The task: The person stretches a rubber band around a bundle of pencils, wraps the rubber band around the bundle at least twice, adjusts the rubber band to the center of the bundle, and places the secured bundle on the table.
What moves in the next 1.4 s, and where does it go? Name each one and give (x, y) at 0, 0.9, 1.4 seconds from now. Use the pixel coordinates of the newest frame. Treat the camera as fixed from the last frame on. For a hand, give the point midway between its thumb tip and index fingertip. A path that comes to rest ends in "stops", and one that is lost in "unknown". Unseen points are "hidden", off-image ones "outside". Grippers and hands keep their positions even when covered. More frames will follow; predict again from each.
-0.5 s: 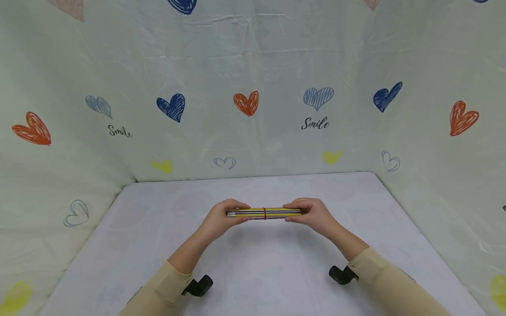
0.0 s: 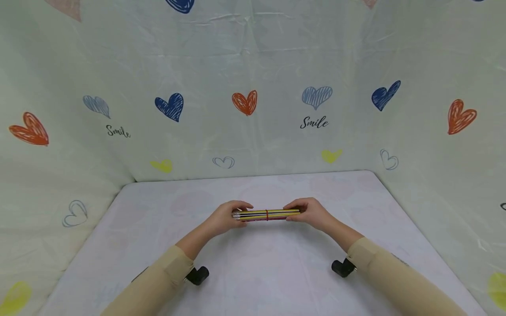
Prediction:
bundle of pencils with red rubber band: (266, 215) (269, 223) (269, 225)
left hand: (247, 219) (248, 228) (247, 230)
right hand: (284, 217) (289, 226) (289, 228)

